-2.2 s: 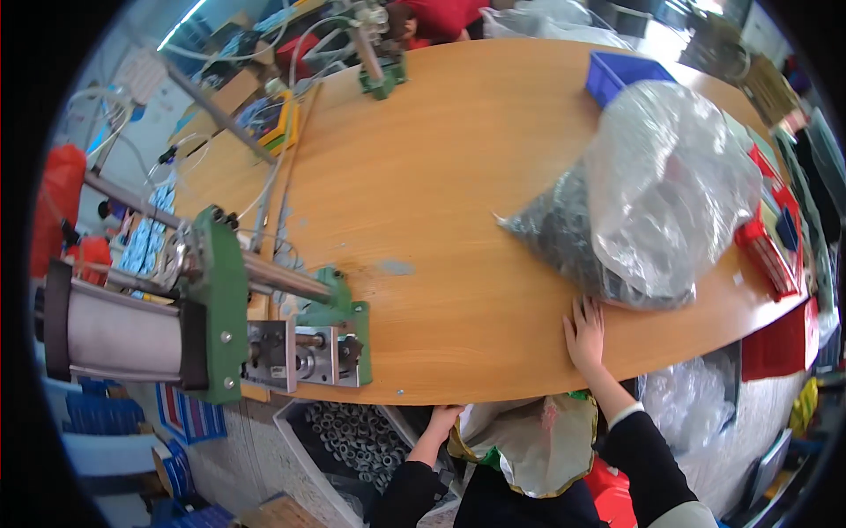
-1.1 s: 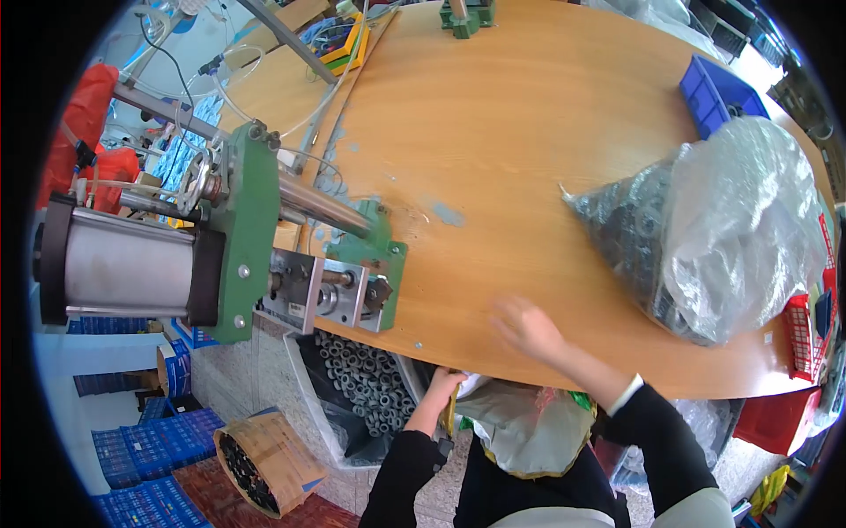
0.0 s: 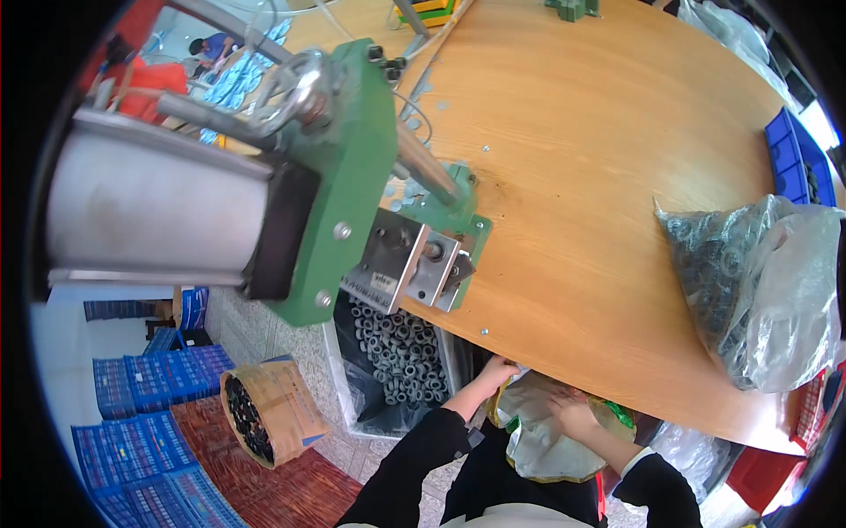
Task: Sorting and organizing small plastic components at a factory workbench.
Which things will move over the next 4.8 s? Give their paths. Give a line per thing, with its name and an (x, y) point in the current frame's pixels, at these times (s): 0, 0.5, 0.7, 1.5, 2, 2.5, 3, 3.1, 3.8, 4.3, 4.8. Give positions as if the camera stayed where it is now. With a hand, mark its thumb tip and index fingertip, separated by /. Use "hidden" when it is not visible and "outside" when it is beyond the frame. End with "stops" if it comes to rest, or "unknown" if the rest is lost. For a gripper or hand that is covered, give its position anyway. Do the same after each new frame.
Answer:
yellow and green woven sack: (555, 429) (563, 421) (571, 425) (569, 414) (578, 424) (584, 405) (532, 373) (518, 378) (405, 399) (306, 381) (307, 342)
white bin of grey plastic rings: (394, 363) (394, 363) (394, 363) (394, 363) (397, 359) (382, 370) (398, 422) (406, 425) (401, 434) stops
left hand: (519, 374)/(524, 359) (530, 383)/(537, 363) (540, 389)/(551, 368) (427, 450)/(432, 452) (411, 423)/(417, 421) (389, 424)/(392, 422) (393, 486)/(395, 485) (397, 493)/(399, 491) (369, 450)/(369, 443) (281, 344)/(287, 333) (278, 371)/(274, 356)
right hand: (558, 416)/(552, 401) (599, 434)/(605, 420) (616, 438)/(647, 428) (647, 439)/(648, 437) (626, 467)/(629, 462) (650, 470)/(653, 464) (620, 450)/(623, 449) (596, 451)/(601, 448) (475, 470)/(475, 471) (346, 460)/(339, 450) (392, 363)/(405, 352)

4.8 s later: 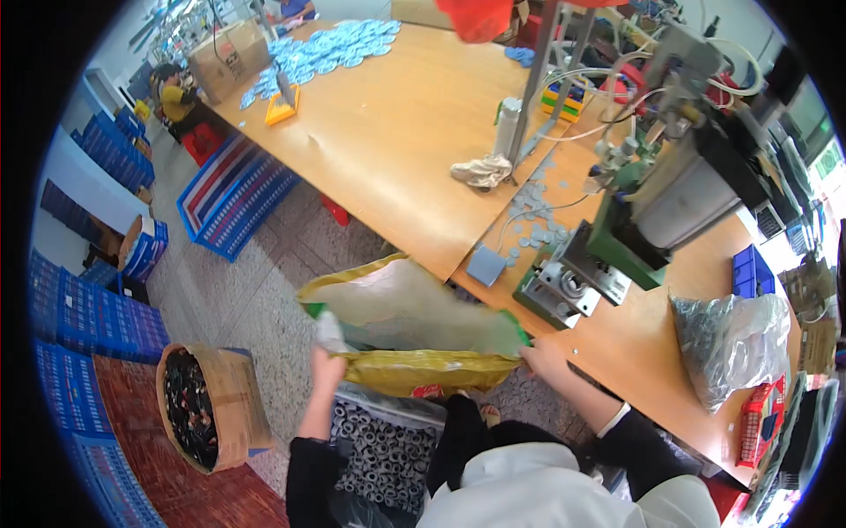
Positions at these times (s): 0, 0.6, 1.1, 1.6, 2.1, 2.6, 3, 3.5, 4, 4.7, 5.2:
yellow and green woven sack: (412, 330) (423, 327) (423, 318) (419, 310) (422, 306) (422, 301) (413, 304) (422, 300) (416, 304) (417, 301) (422, 307)
blue pedal switch with cable: (485, 265) (485, 265) (483, 264) (481, 224) (441, 207) stops
bunch of grey plastic discs: (535, 222) (535, 222) (535, 222) (535, 222) (535, 222) (535, 222) (531, 227) (540, 222) (531, 229) (525, 233) (519, 244)
left hand: (340, 356)/(336, 337) (381, 350)/(375, 328) (400, 329)/(400, 323) (399, 316)/(398, 313) (399, 319)/(402, 315) (401, 319)/(404, 315) (403, 323)/(406, 318) (408, 319)/(410, 315) (408, 324)/(409, 321) (412, 321)/(413, 317) (419, 330)/(424, 321)
right hand: (522, 360)/(527, 353) (491, 344)/(505, 334) (480, 283)/(499, 253) (470, 238)/(501, 215) (506, 223)/(526, 226) (568, 237)/(583, 239) (574, 249)/(585, 244) (566, 226)/(578, 233) (559, 231)/(558, 241) (543, 209)/(560, 207) (529, 221)/(542, 216)

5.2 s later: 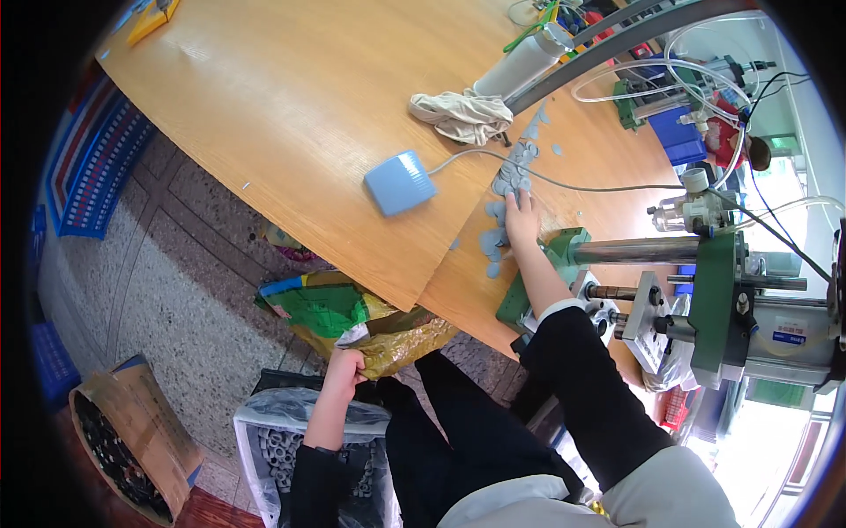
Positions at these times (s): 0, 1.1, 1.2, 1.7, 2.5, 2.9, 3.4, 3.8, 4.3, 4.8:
yellow and green woven sack: (357, 323) (379, 324) (384, 330) (379, 329) (369, 326) (376, 330) (377, 327) (372, 329) (361, 324) (374, 323)
bunch of grey plastic discs: (497, 231) (508, 223) (508, 223) (488, 232) (438, 327) hidden hidden hidden hidden hidden
left hand: (361, 361)/(362, 342) (418, 365)/(410, 340) (411, 378)/(409, 367) (406, 375)/(406, 374) (409, 376)/(412, 371) (406, 380)/(409, 379) (408, 376)/(409, 376) (401, 379)/(402, 378) stops
right hand: (508, 195)/(521, 187) (435, 381)/(423, 368) (444, 380)/(435, 366) (494, 175)/(530, 184) (426, 348)/(434, 323) (472, 232)/(488, 214) (441, 274)/(445, 246) (430, 294)/(443, 259) (411, 357)/(405, 330) (507, 203)/(525, 200)

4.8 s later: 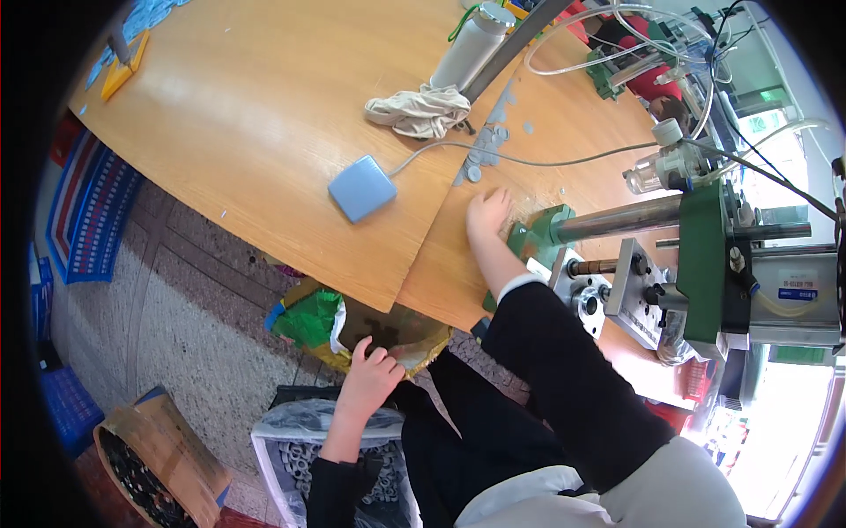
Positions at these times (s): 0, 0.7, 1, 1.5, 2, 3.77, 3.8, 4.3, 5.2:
yellow and green woven sack: (360, 330) (357, 339) (377, 349) (375, 350) (363, 339) (360, 345) stops
bunch of grey plastic discs: (485, 148) (485, 148) (485, 148) (485, 148) (485, 148) (476, 169) (475, 169) (475, 173) (478, 190)
left hand: (391, 376)/(392, 376) (379, 381)/(381, 377) (378, 384)/(379, 379) (385, 380)/(386, 374) (381, 393)/(381, 389) (396, 401)/(397, 399) (396, 402)/(397, 400) (394, 407)/(394, 405) (394, 413)/(394, 412)
right hand: (480, 193)/(499, 187) (522, 108)/(536, 103) (511, 91)/(514, 86) (514, 87)/(511, 80) (510, 97)/(510, 86) (487, 131)/(491, 127) (487, 132)/(490, 128) (488, 140)/(492, 130) (489, 143)/(501, 130)

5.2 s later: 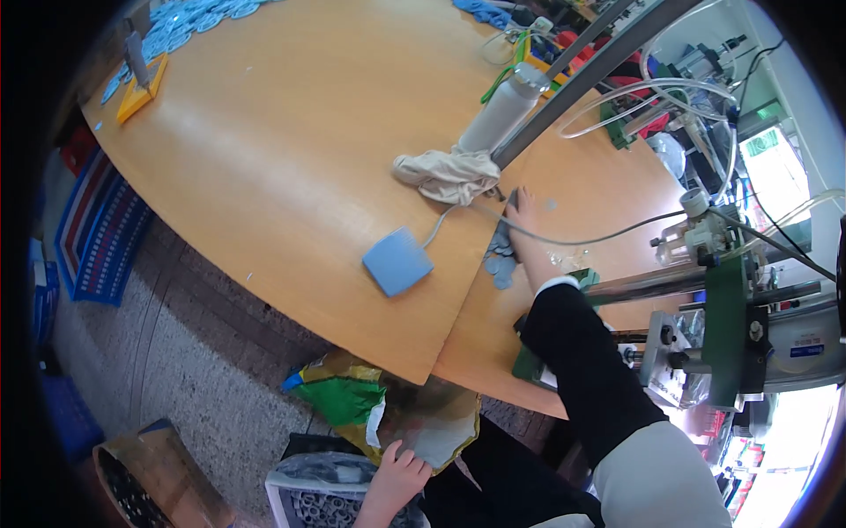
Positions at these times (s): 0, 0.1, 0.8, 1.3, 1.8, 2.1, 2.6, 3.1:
bunch of grey plastic discs: (501, 256) (489, 259) (487, 263) (489, 272) (474, 287) (443, 357) hidden hidden
left hand: (419, 475)/(420, 474) (417, 479)/(417, 478) (415, 479)/(416, 479) (420, 477)/(419, 477) (415, 456)/(414, 456) (415, 455)/(417, 453) (417, 459)/(418, 457) (422, 461)/(423, 460)
right hand: (508, 204)/(519, 190) (499, 203)/(506, 190) (499, 219)/(504, 203) (489, 241)/(495, 227) (467, 278)/(474, 262) (437, 366)/(443, 347) (487, 290)/(505, 270) (470, 253)/(479, 229)

